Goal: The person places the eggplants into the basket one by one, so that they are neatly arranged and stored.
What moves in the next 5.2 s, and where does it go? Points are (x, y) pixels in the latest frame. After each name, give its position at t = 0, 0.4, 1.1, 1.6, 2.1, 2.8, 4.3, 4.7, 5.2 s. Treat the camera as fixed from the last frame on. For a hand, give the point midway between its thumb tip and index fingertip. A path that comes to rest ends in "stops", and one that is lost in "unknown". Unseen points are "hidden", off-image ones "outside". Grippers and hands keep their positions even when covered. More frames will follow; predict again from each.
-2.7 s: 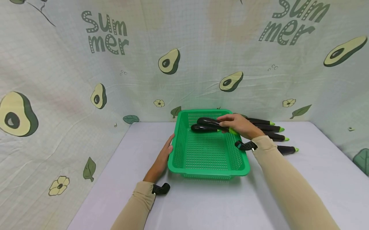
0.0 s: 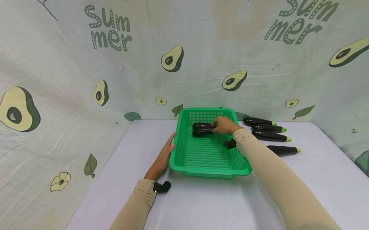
right hand: (213, 130) (214, 129) (225, 115) (244, 122) (250, 127) (266, 135) (295, 141) stops

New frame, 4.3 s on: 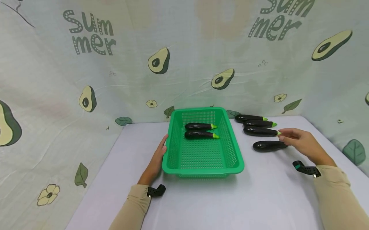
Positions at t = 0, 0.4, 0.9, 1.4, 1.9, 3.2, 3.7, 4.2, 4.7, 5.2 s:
dark purple eggplant: (272, 146) (272, 146) (272, 146) (272, 146) (270, 145) (269, 137) (267, 134) (265, 130) (254, 124) (245, 121)
right hand: (284, 136) (286, 137) (286, 137) (282, 138) (279, 143) (277, 138) (276, 135) (272, 131) (261, 125) (252, 121)

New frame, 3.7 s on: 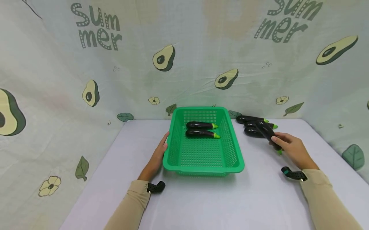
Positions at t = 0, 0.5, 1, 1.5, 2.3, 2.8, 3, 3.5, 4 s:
dark purple eggplant: (269, 135) (266, 131) (256, 125) (247, 122) (238, 120) (233, 116) (230, 116) (222, 115) (215, 117)
right hand: (277, 137) (273, 133) (262, 126) (253, 123) (243, 120) (240, 117) (237, 116) (229, 115) (221, 116)

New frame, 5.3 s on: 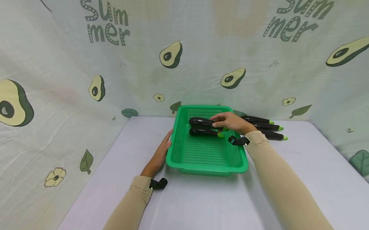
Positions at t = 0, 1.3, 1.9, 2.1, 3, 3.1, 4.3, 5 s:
dark purple eggplant: (208, 123) (205, 131) (206, 135) (206, 135) (206, 137) stops
right hand: (213, 123) (209, 130) (209, 134) (210, 134) (210, 134) (210, 133) (236, 111) (252, 113)

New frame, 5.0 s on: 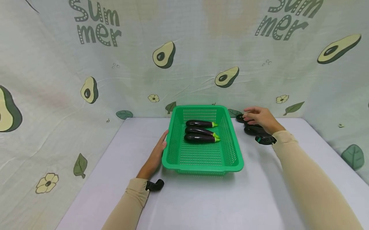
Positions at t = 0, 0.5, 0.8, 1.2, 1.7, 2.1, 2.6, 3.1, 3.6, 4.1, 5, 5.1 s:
right hand: (246, 112) (257, 116) (260, 117) (263, 122) (261, 128) (262, 130) (263, 132) (263, 128) (263, 126) (262, 126) stops

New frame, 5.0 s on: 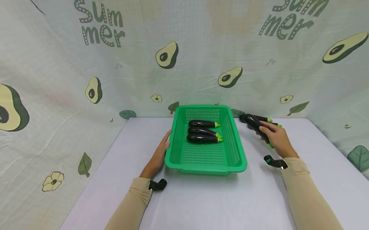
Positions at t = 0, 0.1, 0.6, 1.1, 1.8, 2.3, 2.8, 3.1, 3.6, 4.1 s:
dark purple eggplant: (259, 129) (259, 129) (255, 128) (253, 125) (245, 122) (237, 121) (225, 124) (220, 124) (217, 126) (211, 127)
right hand: (264, 124) (263, 124) (260, 123) (257, 121) (250, 118) (240, 117) (229, 120) (224, 122) (219, 124) (215, 125)

